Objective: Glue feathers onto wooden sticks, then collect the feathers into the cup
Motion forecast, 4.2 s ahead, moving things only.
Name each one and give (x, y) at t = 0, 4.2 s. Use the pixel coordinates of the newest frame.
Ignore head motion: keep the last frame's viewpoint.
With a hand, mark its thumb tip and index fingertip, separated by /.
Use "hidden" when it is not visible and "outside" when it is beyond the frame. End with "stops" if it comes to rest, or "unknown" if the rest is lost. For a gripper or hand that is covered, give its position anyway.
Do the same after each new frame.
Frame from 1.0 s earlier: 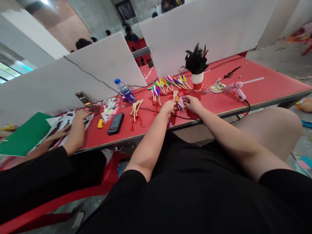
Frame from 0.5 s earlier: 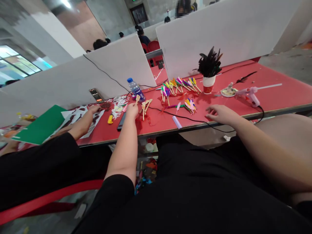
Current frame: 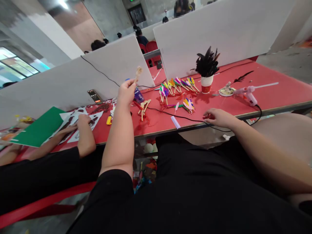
wooden stick with red tassel: (137, 77) (140, 108)
left hand: (135, 81)/(135, 82) (155, 104)/(152, 109)
right hand: (204, 120)/(204, 118) (208, 123)/(208, 124)

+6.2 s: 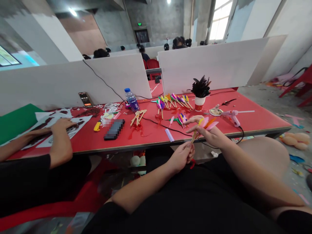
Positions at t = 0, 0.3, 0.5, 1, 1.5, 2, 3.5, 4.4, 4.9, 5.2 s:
wooden stick with red tassel: (194, 138) (189, 139) (189, 139) (191, 142) (163, 126) (167, 117) (173, 114) (149, 105) (143, 118) (144, 118)
yellow, pink and orange feathers: (207, 124) (204, 126) (204, 128) (207, 135) (188, 114) (184, 118) stops
left hand: (193, 141)/(191, 151) (191, 139)/(188, 148) (191, 140)/(189, 149) (190, 139)/(188, 148) (164, 126)/(163, 136) (168, 122)/(168, 124) (174, 117)/(174, 120) (151, 107)/(152, 110) (159, 112)/(155, 109) (160, 107)/(156, 106)
right hand: (196, 127)/(186, 134) (194, 128)/(184, 133) (194, 130)/(184, 136) (198, 138)/(193, 149) (182, 117)/(185, 125) (187, 116)/(186, 117) (181, 123)/(179, 121) (194, 116)/(193, 118) (191, 119)/(193, 122) (190, 121)/(192, 124)

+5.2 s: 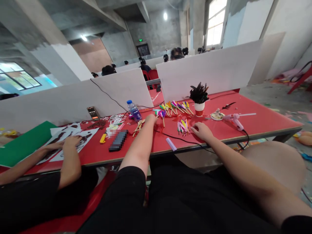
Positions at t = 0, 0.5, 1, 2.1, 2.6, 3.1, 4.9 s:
wooden stick with red tassel: (156, 116) (183, 134) (191, 145) (190, 146) (192, 145) (196, 142) (203, 170)
green and magenta feathers: (157, 112) (191, 115) (198, 128) (204, 145) (206, 132) (207, 139) (213, 172)
left hand: (161, 116)/(158, 115) (181, 144)/(180, 143) (192, 146)/(192, 154) (192, 147)/(191, 157) (191, 146)/(190, 157) (192, 147)/(189, 152) (197, 173)/(196, 177)
right hand: (191, 128)/(193, 130) (186, 121)/(181, 121) (191, 132)/(181, 138) (192, 144)/(186, 150) (196, 139)/(191, 134) (201, 146)/(202, 140) (222, 176)/(226, 182)

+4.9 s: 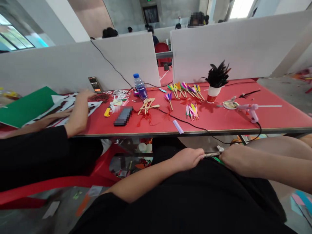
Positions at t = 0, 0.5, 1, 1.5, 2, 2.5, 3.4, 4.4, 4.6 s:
wooden stick with red tassel: (210, 155) (211, 159) (210, 163) (195, 142) (204, 145) (182, 130) (156, 101) (147, 105) (147, 105)
green and magenta feathers: (218, 158) (216, 165) (213, 173) (221, 161) (210, 146) (194, 127) (191, 105) stops
left hand: (203, 157)/(201, 160) (204, 162)/(200, 163) (200, 163)/(198, 168) (195, 146)/(195, 151) (209, 155)/(205, 159) (193, 135)/(190, 140) (154, 104)/(155, 101) (146, 108)/(143, 105) (167, 104)/(165, 102)

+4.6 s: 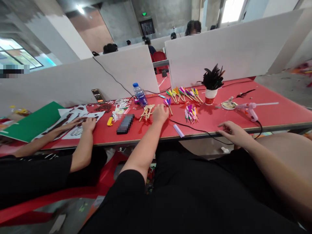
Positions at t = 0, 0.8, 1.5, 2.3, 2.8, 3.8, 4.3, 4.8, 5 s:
wooden stick with red tassel: (171, 110) (201, 135) (204, 134) (189, 128) (184, 127) hidden (188, 117) (180, 110) (177, 114)
blue and magenta feathers: (168, 102) (201, 119) (215, 123) (229, 103) (200, 105) (191, 109) stops
purple feather: hidden (213, 119) (225, 129) (197, 114) (189, 114) (204, 102) (198, 113) stops
left hand: (167, 109)/(165, 108) (206, 145)/(205, 148) (207, 134)/(203, 143) (191, 128)/(190, 139) (185, 126)/(186, 137) unknown
right hand: (217, 131)/(218, 128) (200, 124)/(194, 125) (211, 126)/(201, 134) (217, 102)/(210, 115) (195, 107)/(201, 109) (198, 107)/(200, 109) (196, 113)/(199, 110) (196, 116)/(198, 114) (197, 116)/(198, 114)

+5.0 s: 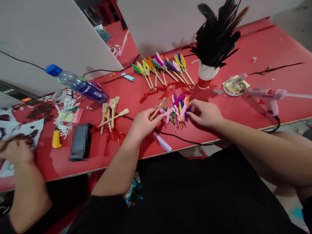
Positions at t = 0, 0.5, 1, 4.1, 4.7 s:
wooden stick with red tassel: (158, 109) (165, 110) (161, 102) (168, 111) (168, 105)
left hand: (165, 115)/(162, 118) (170, 117)/(164, 120) (166, 108)/(159, 112) (155, 107)/(155, 107) (167, 112)/(163, 114)
right hand: (188, 113)/(188, 108) (188, 114)/(188, 112) (188, 113)/(187, 111) (181, 185)/(180, 189) (187, 102)/(179, 100)

